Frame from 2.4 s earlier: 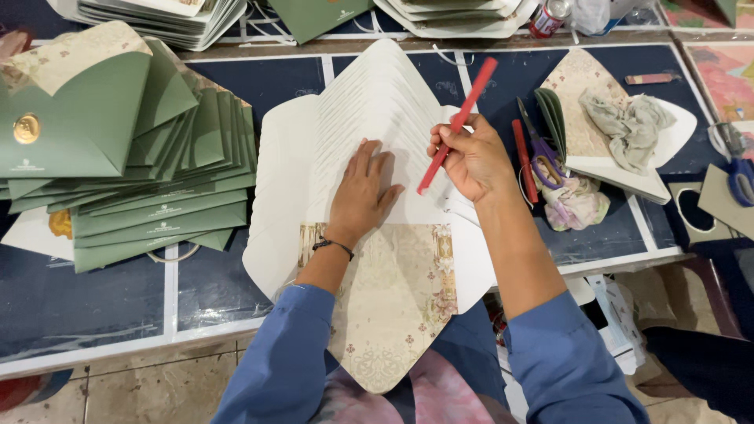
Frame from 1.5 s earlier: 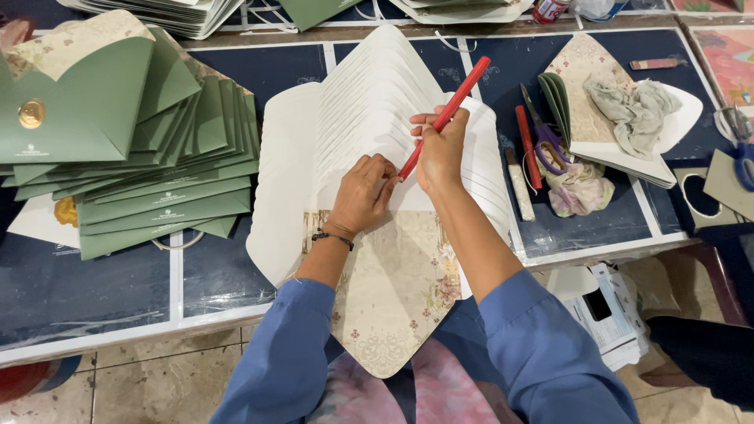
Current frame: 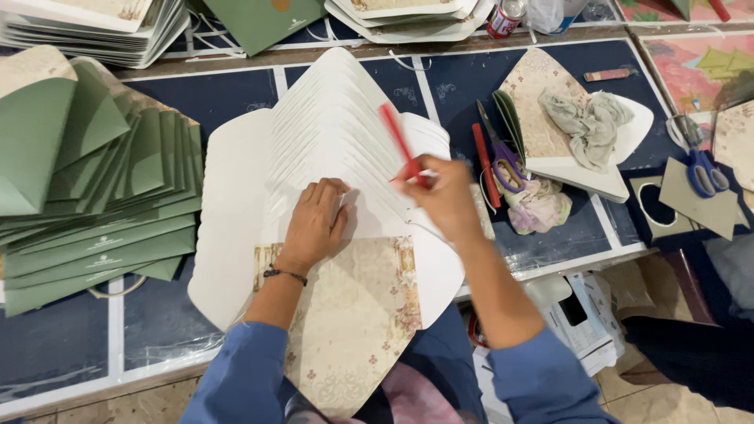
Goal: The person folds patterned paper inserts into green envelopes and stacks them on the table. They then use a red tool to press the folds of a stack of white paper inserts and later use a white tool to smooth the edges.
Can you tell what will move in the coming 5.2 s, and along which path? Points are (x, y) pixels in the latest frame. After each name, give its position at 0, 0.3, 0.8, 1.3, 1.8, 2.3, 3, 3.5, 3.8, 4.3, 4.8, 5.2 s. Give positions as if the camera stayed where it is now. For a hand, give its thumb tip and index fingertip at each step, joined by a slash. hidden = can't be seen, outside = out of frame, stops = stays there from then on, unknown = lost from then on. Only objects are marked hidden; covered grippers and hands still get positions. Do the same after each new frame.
red stick tool: (404, 146) (581, 42) (539, 29) (578, 32) (616, 84) (594, 77) (616, 77) (569, 69) (535, 63) (382, 175) (393, 186) (406, 155)
translucent plastic bag: (549, 14) (549, 14) (579, 1) (542, 16) (556, 103) (554, 103) (563, 105) (585, 60) (601, 27) stops
left hand: (347, 206)/(345, 195) (348, 211)/(351, 197) (340, 208)/(347, 195) (336, 207)/(343, 192) (338, 211)/(344, 195) (338, 212)/(344, 198) (337, 213)/(344, 197) (362, 222)/(346, 179) (367, 217)/(337, 166) (364, 219)/(328, 174) (365, 226)/(326, 178) (366, 231)/(325, 182)
right hand: (394, 187)/(399, 177) (546, 46)/(551, 42) (537, 9)/outside outside/(568, 17) (600, 95)/(598, 90) (572, 103)/(583, 98) (596, 99)/(593, 83) unknown

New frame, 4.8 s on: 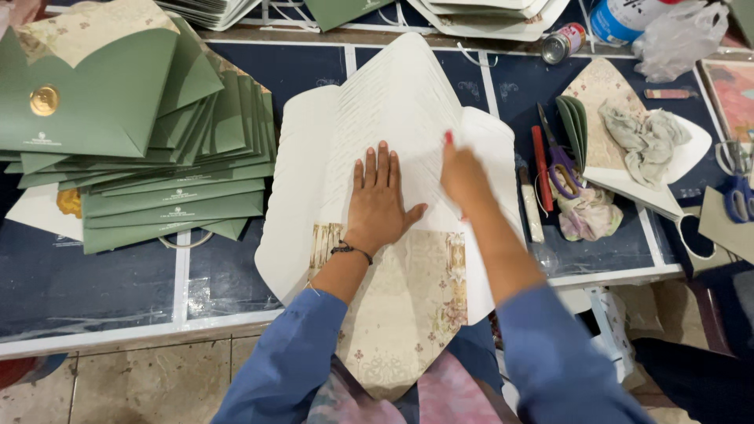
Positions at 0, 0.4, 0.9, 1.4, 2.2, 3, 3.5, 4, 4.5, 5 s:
red stick tool: (455, 172) (465, 144) (465, 149) (398, 152) (540, 186) hidden hidden hidden hidden hidden
left hand: (426, 207)/(392, 155) (426, 212)/(390, 159) (426, 217)/(390, 164) (422, 222)/(401, 176) (427, 224)/(397, 175) stops
right hand: (450, 168)/(452, 145) (455, 144)/(453, 129) (456, 148)/(454, 133) (385, 141)/(388, 144) (531, 177)/(538, 152) (432, 141)/(435, 138) (432, 138)/(438, 134) (428, 135)/(429, 136) (432, 137)/(442, 133) (428, 126)/(430, 129)

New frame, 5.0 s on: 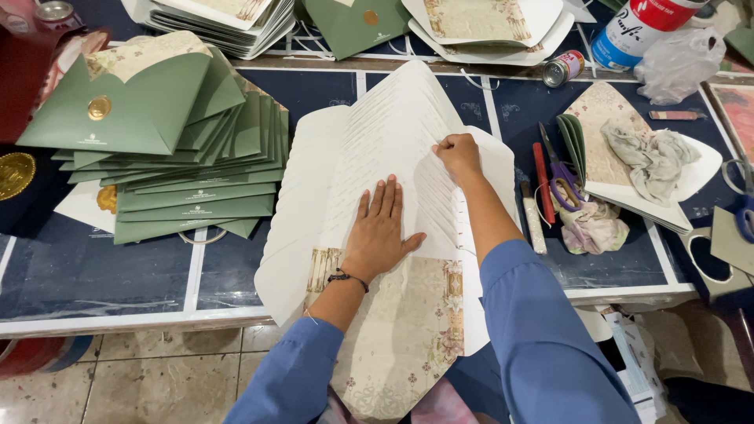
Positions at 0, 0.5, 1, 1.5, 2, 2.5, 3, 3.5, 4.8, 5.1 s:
left hand: (427, 235)/(399, 189) (427, 240)/(399, 191) (427, 239)/(397, 190) (428, 242)/(398, 193) (428, 243)/(397, 194) (427, 245)/(398, 195) (427, 246)/(398, 196) (427, 248)/(398, 198) stops
right hand: (435, 148)/(436, 151) (435, 151)/(449, 147) (439, 143)/(440, 144) (439, 144)/(446, 142) (442, 137)/(446, 139) (442, 140)/(446, 139) (444, 131)/(452, 131) (444, 136)/(445, 136) (444, 126)/(445, 128) (448, 129)/(450, 131)

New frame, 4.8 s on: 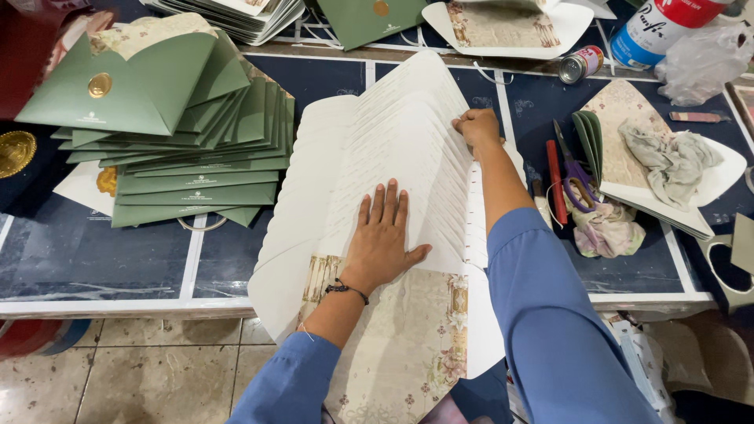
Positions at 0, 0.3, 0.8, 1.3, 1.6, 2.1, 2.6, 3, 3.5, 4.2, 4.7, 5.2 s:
fanned stack of white unfolded envelopes: (396, 224) (395, 224) (393, 226) (394, 224) (392, 222) (399, 203) stops
left hand: (432, 247)/(404, 196) (432, 250)/(404, 197) (433, 251)/(403, 199) (433, 252)/(409, 200) (432, 251)/(409, 199) (436, 221)/(411, 173) (437, 218)/(410, 170) (427, 213)/(408, 167) (402, 286)/(402, 231) (432, 182)/(412, 142) stops
right hand: (453, 121)/(455, 124) (457, 126)/(459, 127) (454, 127)/(457, 128) (453, 112)/(472, 106) (453, 110)/(467, 107) (449, 84)/(464, 80) (457, 158)/(461, 122) (420, 270)/(438, 227) (417, 267)/(437, 230) (418, 269)/(438, 227) (484, 246)/(478, 235) (530, 230)/(542, 215)

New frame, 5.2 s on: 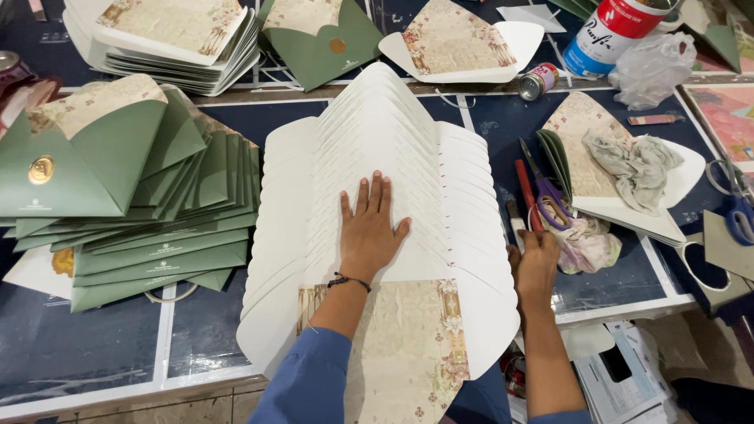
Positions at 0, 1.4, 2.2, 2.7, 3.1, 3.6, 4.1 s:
white-handled knife: (518, 232) (421, 117) (473, 138) (434, 190) (422, 177) (420, 150) (417, 130)
right hand: (512, 248)/(521, 233) (407, 137)/(413, 127) (472, 122)/(470, 125) (433, 189)/(436, 178) (425, 186)/(430, 166) (423, 164)/(428, 143) (426, 140)/(428, 124)

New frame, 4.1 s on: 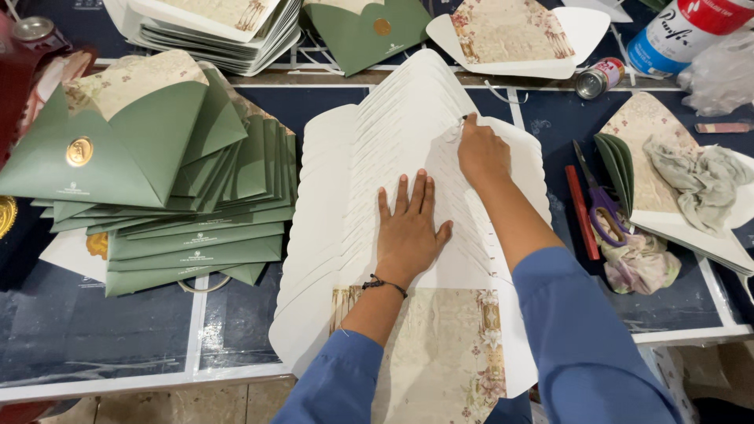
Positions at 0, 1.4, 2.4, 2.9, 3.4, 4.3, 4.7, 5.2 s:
white-handled knife: (468, 127) (380, 175) (377, 127) (595, 87) (470, 270) (479, 239) (477, 239) (475, 225)
bunch of white tape backing strips: (455, 131) (372, 190) (358, 136) (612, 60) (479, 274) (472, 235) (473, 237) (472, 225)
left hand: (449, 221)/(429, 184) (445, 233)/(437, 223) (439, 235)/(437, 203) (453, 226)/(435, 184) (445, 243)/(436, 197) (462, 307)/(430, 249) stops
right hand: (473, 137)/(475, 119) (395, 183)/(374, 165) (383, 135)/(373, 117) (595, 81)/(584, 112) (469, 263)/(453, 297) (475, 245)/(479, 223) (475, 250)/(477, 230) (472, 235)/(477, 214)

